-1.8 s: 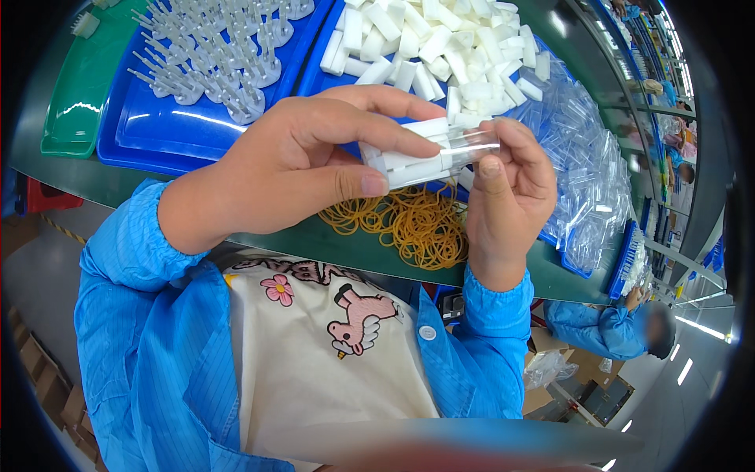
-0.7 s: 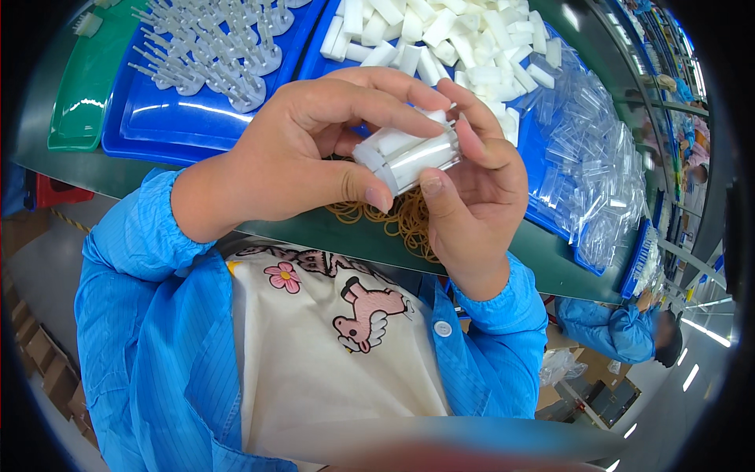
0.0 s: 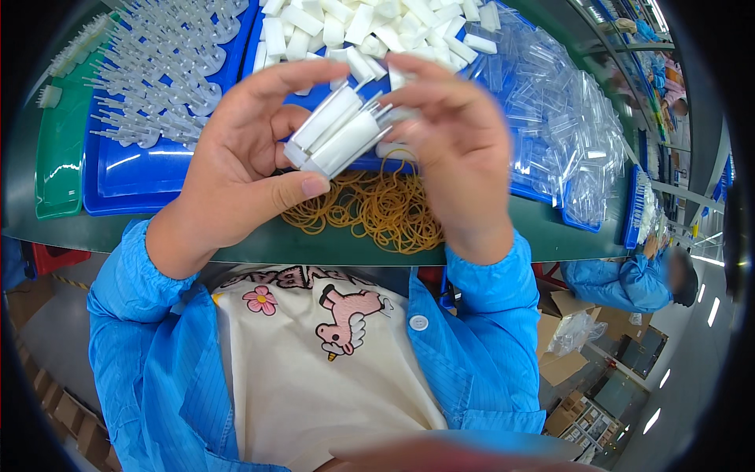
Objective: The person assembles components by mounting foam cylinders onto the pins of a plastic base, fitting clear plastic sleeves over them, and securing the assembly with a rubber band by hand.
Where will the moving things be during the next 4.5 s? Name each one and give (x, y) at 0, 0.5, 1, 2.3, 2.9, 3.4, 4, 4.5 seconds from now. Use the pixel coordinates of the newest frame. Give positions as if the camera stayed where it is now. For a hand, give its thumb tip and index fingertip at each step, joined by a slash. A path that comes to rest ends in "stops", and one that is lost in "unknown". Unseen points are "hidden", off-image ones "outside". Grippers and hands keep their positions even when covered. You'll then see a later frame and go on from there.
pinned plastic base loaded with foam cylinders: (333, 132) (325, 117) (340, 136) (360, 179) (364, 186) (362, 175) (359, 167) (353, 149)
clear plastic sleeve: (347, 145) (337, 127) (351, 152) (369, 197) (374, 205) (372, 195) hidden hidden
left hand: (328, 188)/(322, 64) (310, 151)/(338, 74) (318, 174)/(348, 98) (326, 192)/(367, 116) (335, 202)/(372, 132) (334, 199)/(370, 139) (330, 188)/(363, 135) (327, 175)/(350, 118)
right hand: (401, 133)/(410, 89) (495, 85)/(499, 63) (560, 91)/(535, 97) (408, 193)/(380, 166) (414, 198)/(389, 166) (394, 187)/(387, 163) (398, 178)/(398, 150) (518, 120)/(502, 85)

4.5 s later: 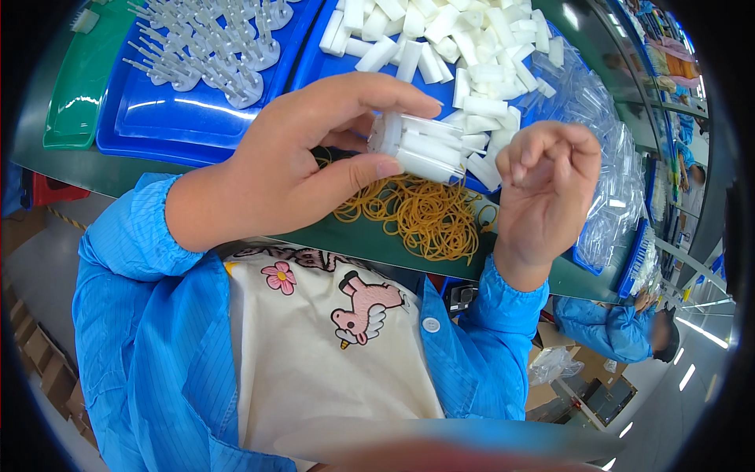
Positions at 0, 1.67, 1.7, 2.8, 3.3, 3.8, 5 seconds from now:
pinned plastic base loaded with foam cylinders: (419, 146) (421, 133) (421, 135) (420, 126) (414, 123) (408, 125) (419, 139)
clear plastic sleeve: hidden (479, 218) (479, 218) (525, 134) (497, 136) (488, 135) (467, 137)
left hand: (384, 165)/(424, 114) (378, 161)/(416, 123) (378, 161)/(416, 122) (376, 156)/(413, 111) (377, 157)/(406, 112) (379, 161)/(407, 115) (385, 189)/(427, 136)
right hand: (573, 161)/(565, 124) (467, 180)/(454, 134) (469, 180)/(455, 134) (553, 147)/(552, 125) (514, 160)/(526, 127) (499, 160)/(516, 130) (473, 154)/(494, 119)

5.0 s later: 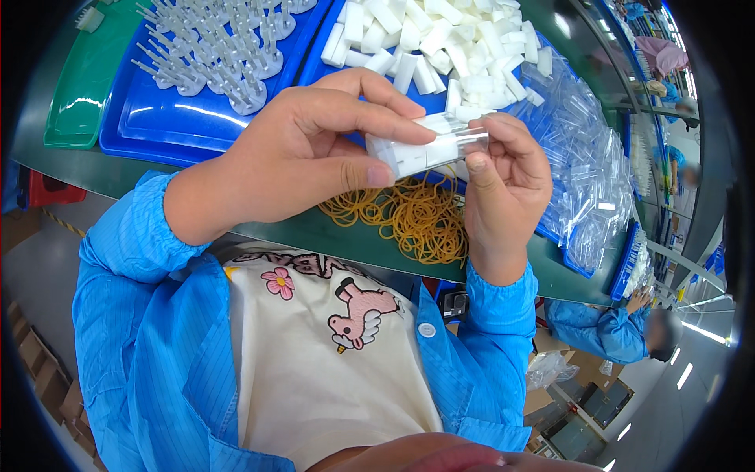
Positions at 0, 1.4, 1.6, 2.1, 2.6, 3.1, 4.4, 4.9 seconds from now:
pinned plastic base loaded with foam cylinders: (413, 146) (304, 144) (289, 161) (375, 178) (316, 206) (174, 130) (45, 132) (112, 10)
left hand: (381, 194)/(421, 144) (332, 184)/(356, 122) (318, 213)/(325, 158) (398, 259)/(426, 197) (302, 273)/(327, 233) (178, 217)/(209, 122) (59, 136)/(49, 118) (124, 22)/(112, 3)
right hand: (464, 160)/(483, 127) (447, 176)/(450, 162) (463, 179)/(466, 175) (467, 152)/(469, 146) (421, 167)/(378, 146) (371, 263)/(408, 283) (622, 357)/(632, 336) unknown

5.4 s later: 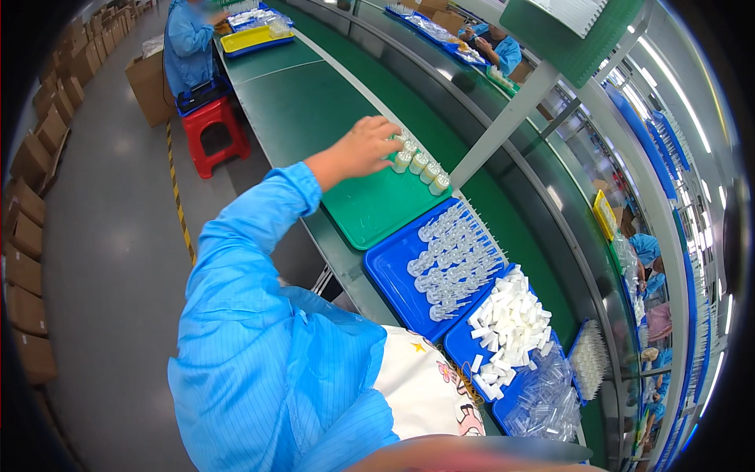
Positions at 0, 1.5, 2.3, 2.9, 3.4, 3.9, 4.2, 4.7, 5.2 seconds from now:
left hand: (387, 165)/(400, 150) (135, 409)/(133, 410) outside outside outside outside (79, 316)/(78, 316) (365, 194)/(371, 194) (452, 328)/(464, 339)
right hand: outside (335, 257)/(337, 253) (305, 196)/(299, 189) (303, 192)/(303, 196) (303, 187)/(305, 191) (304, 200)/(303, 198) (302, 254)/(302, 249) (467, 375)/(468, 364) outside

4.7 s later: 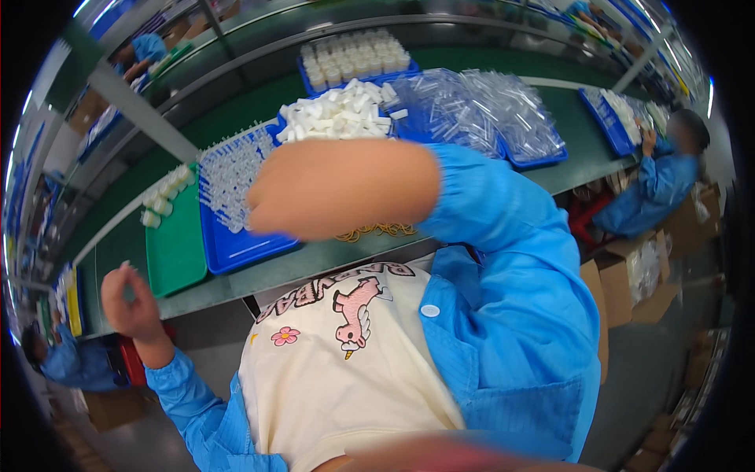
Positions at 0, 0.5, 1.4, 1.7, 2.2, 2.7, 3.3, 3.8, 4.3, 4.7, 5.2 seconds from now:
left hand: (128, 273)/(125, 270) (251, 219)/(259, 212) (495, 243)/(499, 231) (494, 237)/(490, 227) (495, 235)/(489, 227) (495, 233)/(489, 225) (494, 231)/(489, 223) (494, 231)/(488, 223) (496, 230)/(490, 221) (483, 233)/(488, 224) (293, 219)/(287, 215)
right hand: (296, 220)/(283, 216) (567, 162)/(584, 160) (554, 178)/(569, 193) (554, 180)/(569, 195) (552, 179)/(566, 194) (551, 178)/(567, 193) (550, 178)/(566, 192) (548, 178)/(564, 192) (548, 177)/(564, 192) (552, 178)/(565, 191) (561, 180)/(578, 186)

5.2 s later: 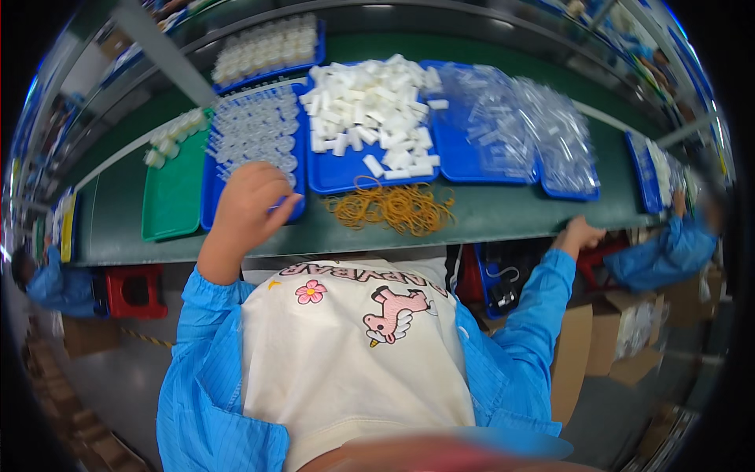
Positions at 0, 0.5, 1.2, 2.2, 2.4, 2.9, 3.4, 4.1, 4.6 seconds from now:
clear plastic base with pins: hidden hidden (237, 185) (326, 132) (333, 137) (340, 145) (318, 134) (328, 138) (330, 139)
white foam cylinder: hidden hidden (413, 137) (390, 108) (379, 118) (359, 140) (333, 131) (346, 142) (349, 144)
white foam cylinder: hidden hidden hidden hidden hidden hidden hidden (385, 109) (373, 121)
left hand: (293, 197)/(288, 193) (242, 191)/(229, 192) (246, 185)/(242, 182) (326, 146)/(325, 114) (331, 152)/(334, 123) (340, 160)/(343, 135) (326, 145)/(320, 119) (332, 152)/(327, 123) (333, 154)/(329, 127)
right hand: (586, 220)/(600, 232) (441, 118)/(441, 110) (418, 142)/(415, 130) (395, 101)/(389, 103) (385, 112)/(383, 113) (366, 136)/(366, 132) (362, 165)/(364, 148) (393, 109)/(394, 97) (381, 123)/(383, 109)

